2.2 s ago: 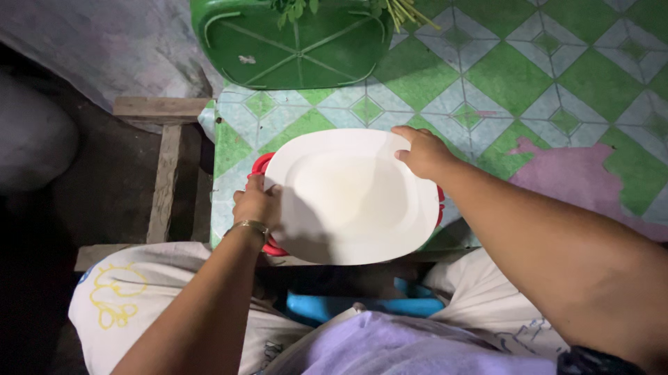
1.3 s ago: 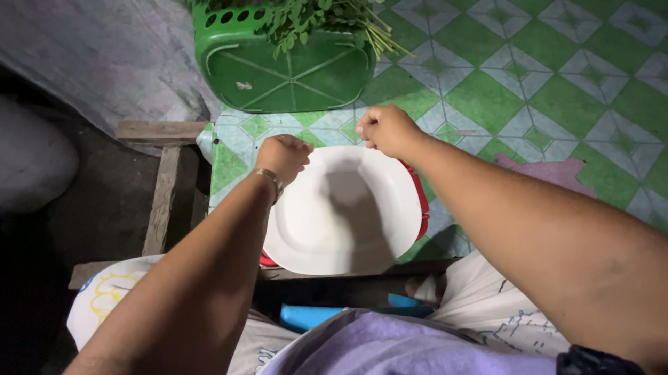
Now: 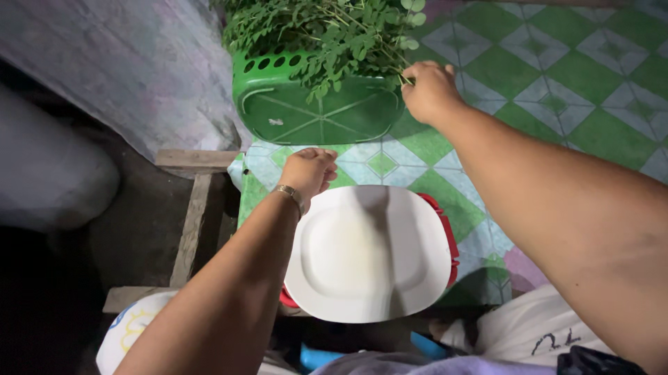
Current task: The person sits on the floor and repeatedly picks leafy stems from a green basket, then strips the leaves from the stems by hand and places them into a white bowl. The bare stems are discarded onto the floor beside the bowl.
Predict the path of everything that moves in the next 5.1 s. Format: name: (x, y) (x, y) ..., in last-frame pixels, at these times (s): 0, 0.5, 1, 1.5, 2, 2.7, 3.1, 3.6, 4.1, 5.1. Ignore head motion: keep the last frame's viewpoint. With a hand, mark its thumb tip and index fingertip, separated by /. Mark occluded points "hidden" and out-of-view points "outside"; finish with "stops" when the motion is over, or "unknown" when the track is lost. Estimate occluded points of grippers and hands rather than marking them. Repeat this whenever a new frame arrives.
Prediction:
moringa stem: hidden (362, 18) (300, 80) (286, 166) (320, 172) (337, 179) (340, 180) (349, 177) (324, 174) (345, 167)
left hand: (332, 155)/(335, 158) (335, 156)/(338, 158) (328, 163)/(334, 159) (316, 202)/(319, 197) (339, 208)/(336, 207) (348, 221)/(348, 222) (336, 219)/(341, 215) (340, 218)/(341, 221) (306, 226)/(308, 227) (330, 214)/(333, 197)
right hand: (406, 89)/(407, 78) (405, 59)/(401, 42) (359, 138)/(350, 134) (353, 243)/(344, 242) (362, 223)/(357, 218) (346, 217)/(349, 214) (347, 220)/(344, 220) (352, 214)/(357, 217) (391, 214)/(395, 213) (388, 191)/(390, 186)

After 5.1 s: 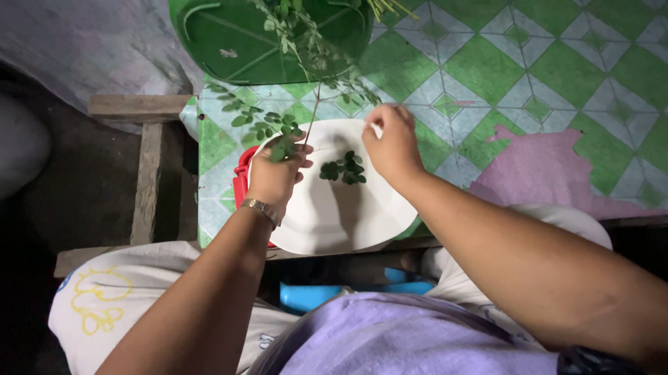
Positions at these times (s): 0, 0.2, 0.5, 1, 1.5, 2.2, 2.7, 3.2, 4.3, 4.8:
moringa stem: (316, 102) (320, 100) (327, 104) (317, 108) (296, 101) (289, 102) (317, 99) (300, 131) (286, 145) (252, 127)
left hand: (302, 155)/(304, 137) (312, 149)/(315, 137) (327, 151)/(327, 145) (318, 144)/(307, 123) (301, 149)/(302, 142) (282, 149)/(285, 147) (303, 155)/(307, 151) (299, 134)/(298, 144) (286, 154)/(276, 157) (252, 143)/(254, 145)
right hand: (364, 128)/(366, 123) (339, 132)/(337, 123) (324, 147)/(327, 129) (329, 142)/(329, 143) (349, 143)/(352, 143) (344, 153)/(346, 141) (329, 92)/(329, 102) (323, 130)/(325, 133) (373, 132)/(375, 134) (365, 158)/(369, 159)

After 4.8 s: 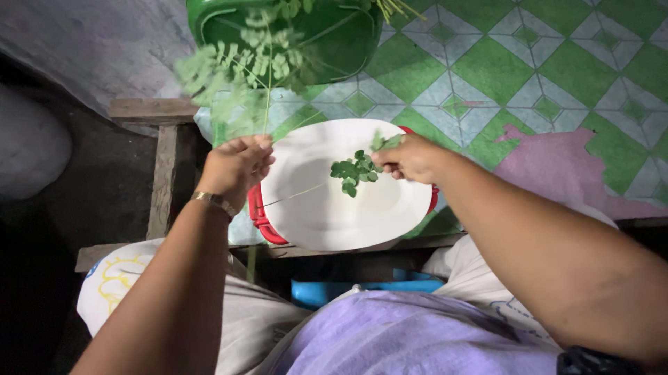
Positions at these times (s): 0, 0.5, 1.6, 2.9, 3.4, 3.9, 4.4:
moringa stem: (265, 127) (285, 125) (290, 154) (322, 134) (307, 130) (260, 131) (280, 137)
left hand: (265, 143)/(267, 144) (292, 121)/(311, 126) (295, 154)/(297, 165) (325, 142)/(326, 144) (312, 138)/(308, 142) (265, 132)/(268, 132) (270, 137)/(286, 143)
right hand: (375, 159)/(380, 160) (347, 132)/(339, 142) (386, 130)/(389, 131) (336, 124)/(340, 129) (361, 131)/(363, 132) (391, 150)/(395, 150) (393, 127)/(389, 126)

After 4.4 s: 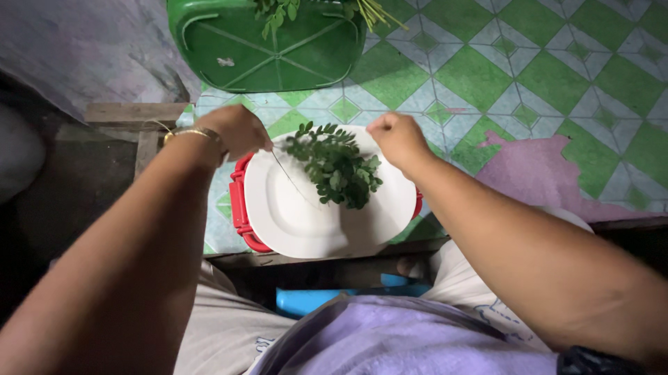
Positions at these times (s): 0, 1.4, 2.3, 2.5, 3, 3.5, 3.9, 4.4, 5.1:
moringa stem: (261, 143) (273, 122) (208, 131) (223, 139) (250, 129) (241, 128) (224, 135) (241, 135) (211, 143)
left hand: (251, 142)/(267, 148) (295, 140)/(297, 143) (221, 142)/(221, 144) (240, 135)/(235, 140) (268, 132)/(267, 137) (265, 134)/(262, 139) (235, 134)/(235, 139) (260, 133)/(262, 138) (229, 139)/(234, 143)
right hand: (373, 132)/(370, 130) (305, 149)/(306, 150) (354, 159)/(354, 160) (340, 141)/(337, 145) (312, 160)/(314, 157) (322, 151)/(324, 150) (348, 151)/(345, 154) (325, 155)/(324, 151) (347, 152)/(347, 151)

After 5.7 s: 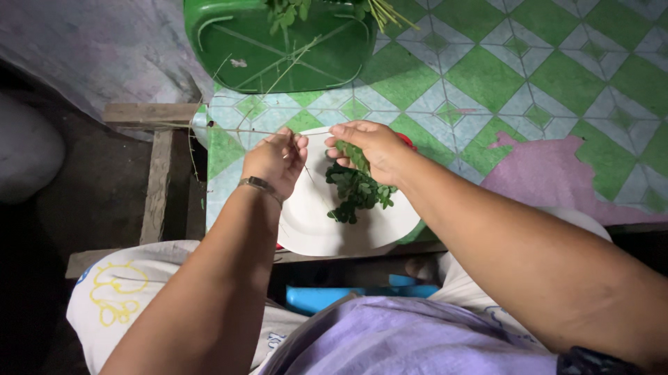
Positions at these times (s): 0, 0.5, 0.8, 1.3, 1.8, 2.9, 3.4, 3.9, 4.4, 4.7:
moringa stem: (266, 132) (266, 134) (261, 129) (215, 136) (321, 130) (432, 115) (450, 127) stops
left hand: (285, 132)/(289, 135) (287, 134)/(289, 136) (277, 134)/(279, 133) (239, 127)/(243, 130) (324, 135)/(329, 133) (521, 88)/(571, 131) (545, 98)/(593, 111) (596, 117)/(630, 119) (660, 173)/outside outside
right hand: (339, 128)/(334, 132) (337, 140)/(338, 140) (339, 152)/(341, 150) (360, 132)/(367, 124) (349, 132)/(350, 125) (422, 130)/(431, 116) (388, 123)/(393, 109) (383, 121)/(389, 107) (376, 121)/(378, 108) (368, 131)/(370, 116)

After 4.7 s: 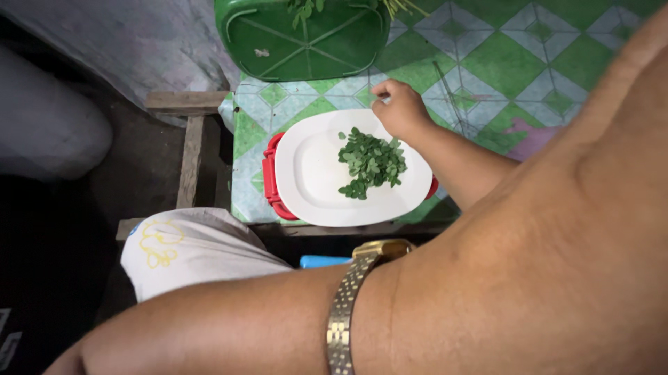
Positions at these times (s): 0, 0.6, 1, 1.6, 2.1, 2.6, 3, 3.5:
left hand: (620, 123)/(648, 122) outside outside (353, 126)/(345, 129) (330, 152)/(325, 147) (336, 146)/(331, 139) (347, 152)/(339, 143) (353, 165)/(344, 155)
right hand: (376, 103)/(378, 90) (370, 115)/(372, 104) (360, 115)/(360, 103) (372, 127)/(372, 120) (373, 143)/(372, 135) (371, 138)/(371, 130) (370, 143)/(369, 133) (370, 153)/(370, 145)

